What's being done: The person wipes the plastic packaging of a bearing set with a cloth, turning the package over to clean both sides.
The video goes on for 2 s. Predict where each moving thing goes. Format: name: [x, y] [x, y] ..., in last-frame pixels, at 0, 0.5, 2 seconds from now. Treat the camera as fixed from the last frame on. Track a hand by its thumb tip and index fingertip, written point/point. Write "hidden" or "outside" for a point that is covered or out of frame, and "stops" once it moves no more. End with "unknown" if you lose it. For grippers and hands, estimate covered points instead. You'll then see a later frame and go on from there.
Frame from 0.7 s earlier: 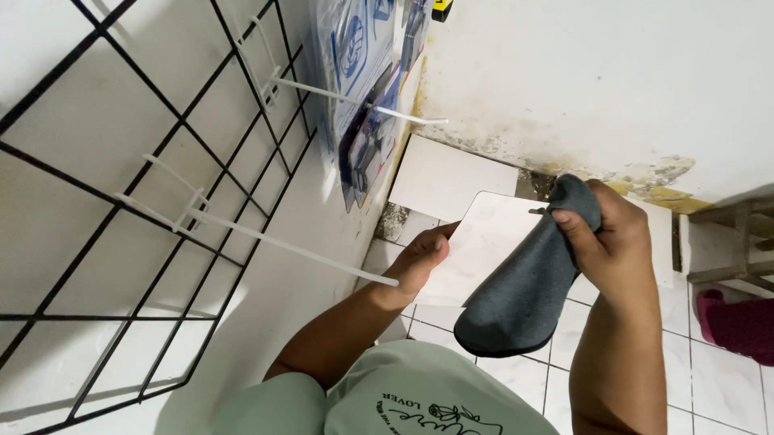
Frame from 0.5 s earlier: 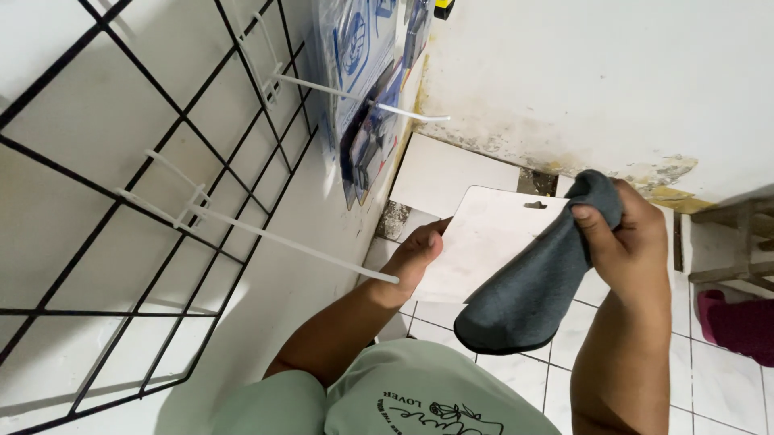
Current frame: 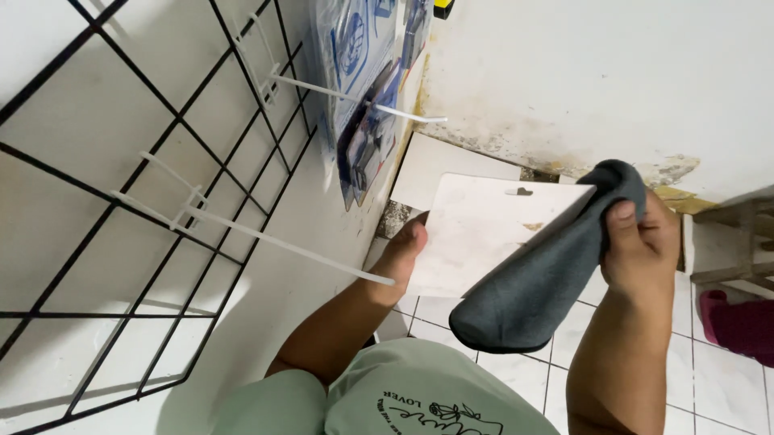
white-backed bearing set package: [496, 239] [498, 244] [473, 206]
dark gray cloth: [547, 268] [539, 270] [491, 313]
left hand: [424, 242]/[443, 222] [427, 240]/[452, 218] [381, 199]/[425, 181]
right hand: [626, 204]/[602, 194] [601, 188]/[581, 184] [512, 267]/[516, 286]

